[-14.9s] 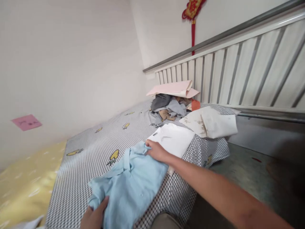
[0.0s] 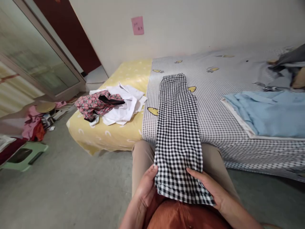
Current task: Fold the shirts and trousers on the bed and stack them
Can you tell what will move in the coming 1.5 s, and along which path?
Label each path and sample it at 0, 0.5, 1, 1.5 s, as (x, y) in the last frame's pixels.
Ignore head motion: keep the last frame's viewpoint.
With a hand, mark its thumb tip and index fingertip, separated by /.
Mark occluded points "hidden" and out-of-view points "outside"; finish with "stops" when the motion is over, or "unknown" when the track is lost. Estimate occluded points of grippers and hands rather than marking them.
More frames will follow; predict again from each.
black and white checkered trousers: (178, 137) (179, 135) (176, 128) (177, 129)
right hand: (185, 168)/(180, 165) (198, 173)/(205, 157) (184, 182)/(171, 169) (209, 159)/(205, 157)

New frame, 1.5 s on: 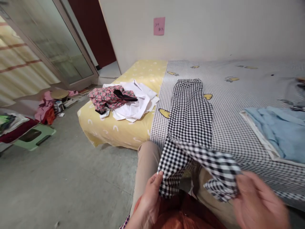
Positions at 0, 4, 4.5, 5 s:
black and white checkered trousers: (191, 135) (187, 144) (189, 151) (212, 157)
right hand: (228, 174)/(221, 170) (202, 193)/(187, 174) (207, 197)/(196, 181) (249, 220)/(239, 202)

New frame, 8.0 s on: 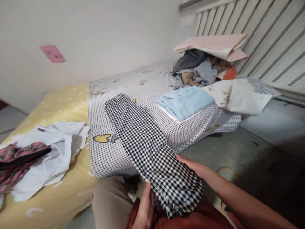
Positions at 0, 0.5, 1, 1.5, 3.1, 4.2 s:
black and white checkered trousers: (150, 151) (154, 154) (149, 150) (148, 150) (146, 146) (136, 135)
left hand: (148, 180)/(157, 177) (167, 199)/(168, 202) (167, 203)/(169, 216) (175, 218)/(167, 225) (140, 169)/(141, 170) (115, 155)/(111, 154)
right hand: (176, 156)/(174, 160) (193, 178)/(188, 175) (189, 205)/(186, 206) (184, 216)/(185, 219) (173, 149)/(170, 149) (138, 126)/(139, 120)

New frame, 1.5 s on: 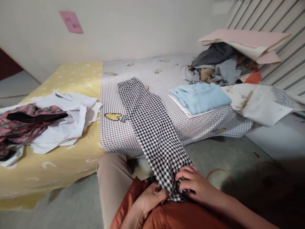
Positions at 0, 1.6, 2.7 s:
black and white checkered trousers: (155, 134) (155, 129) (144, 119)
left hand: (173, 192)/(164, 197) (146, 148)/(147, 149) (124, 132)/(119, 131)
right hand: (181, 193)/(181, 196) (182, 136)/(178, 137) (148, 111)/(149, 106)

